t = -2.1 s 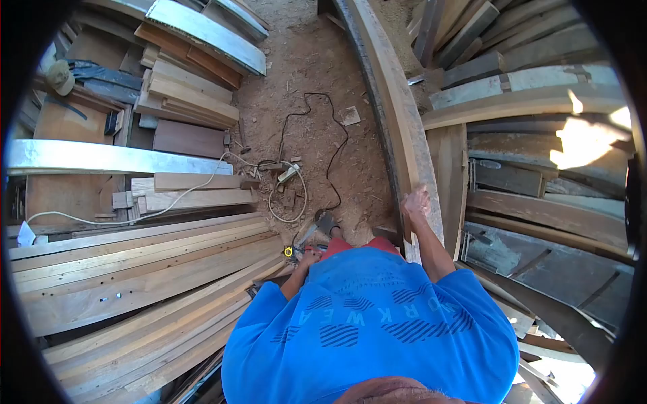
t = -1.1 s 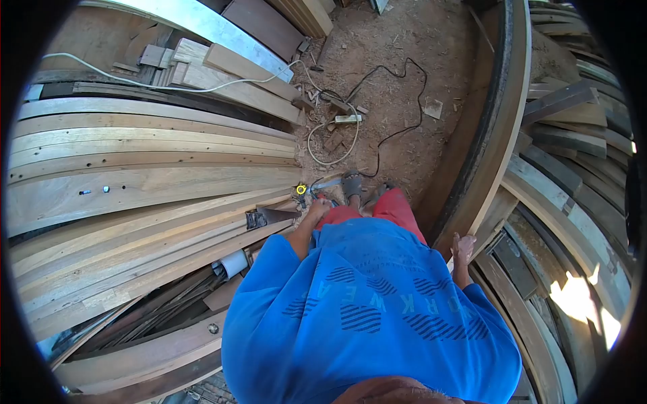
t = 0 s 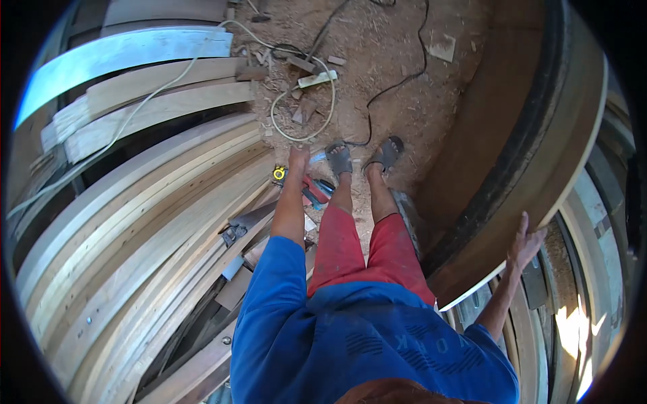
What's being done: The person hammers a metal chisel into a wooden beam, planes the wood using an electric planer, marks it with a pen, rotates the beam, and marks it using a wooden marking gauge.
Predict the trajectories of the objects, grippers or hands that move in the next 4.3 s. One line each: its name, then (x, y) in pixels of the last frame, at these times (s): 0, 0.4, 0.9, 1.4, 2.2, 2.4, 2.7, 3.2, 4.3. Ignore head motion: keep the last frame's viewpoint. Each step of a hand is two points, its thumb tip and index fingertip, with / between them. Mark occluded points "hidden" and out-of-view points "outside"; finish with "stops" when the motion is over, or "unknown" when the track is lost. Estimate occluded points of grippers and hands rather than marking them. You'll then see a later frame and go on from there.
wooden marking gauge: (304, 111) (304, 111) (355, 128) (455, 333) outside outside (359, 397) (489, 325) (493, 280)
left hand: (307, 144)/(301, 143) (303, 119)/(308, 121) (330, 160)/(333, 156) (347, 352)/(363, 318) outside outside outside (426, 319)/(442, 289) (441, 310)/(453, 287)
right hand: (526, 213)/(540, 217) (529, 214)/(541, 215) (531, 217)/(542, 226) (453, 386)/(474, 323) outside outside outside/(359, 377) (482, 335)/(489, 324) (492, 289)/(496, 281)

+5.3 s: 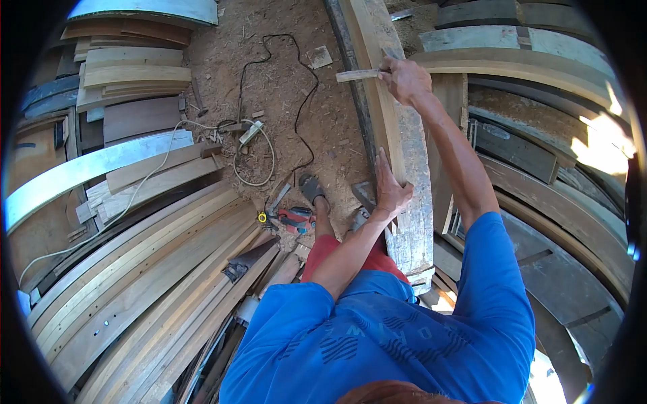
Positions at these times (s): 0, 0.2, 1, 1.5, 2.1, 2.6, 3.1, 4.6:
wooden marking gauge: (378, 73) (381, 73) (445, 115) (405, 178) (396, 189) (403, 185) (404, 124) (369, 31)
left hand: (410, 183)/(380, 149) (410, 182)/(379, 149) (407, 177)/(377, 148) (408, 168)/(411, 153) (378, 175)/(383, 153) (384, 181)/(387, 163) (408, 154)/(388, 130) (398, 102)/(363, 72)
right hand: (382, 75)/(385, 70) (387, 76)/(386, 69) (462, 123)/(444, 101) (429, 150)/(398, 161) (389, 215)/(407, 167) (394, 209)/(415, 162) (409, 132)/(412, 123) (369, 34)/(374, 31)

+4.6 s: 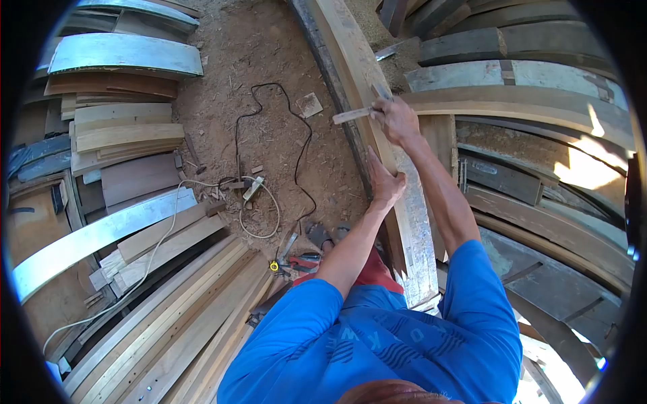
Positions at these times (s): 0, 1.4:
wooden marking gauge: (373, 109) (339, 27)
left hand: (401, 173)/(368, 147) (381, 108)/(349, 86)
right hand: (373, 113)/(378, 108) (338, 27)/(343, 25)

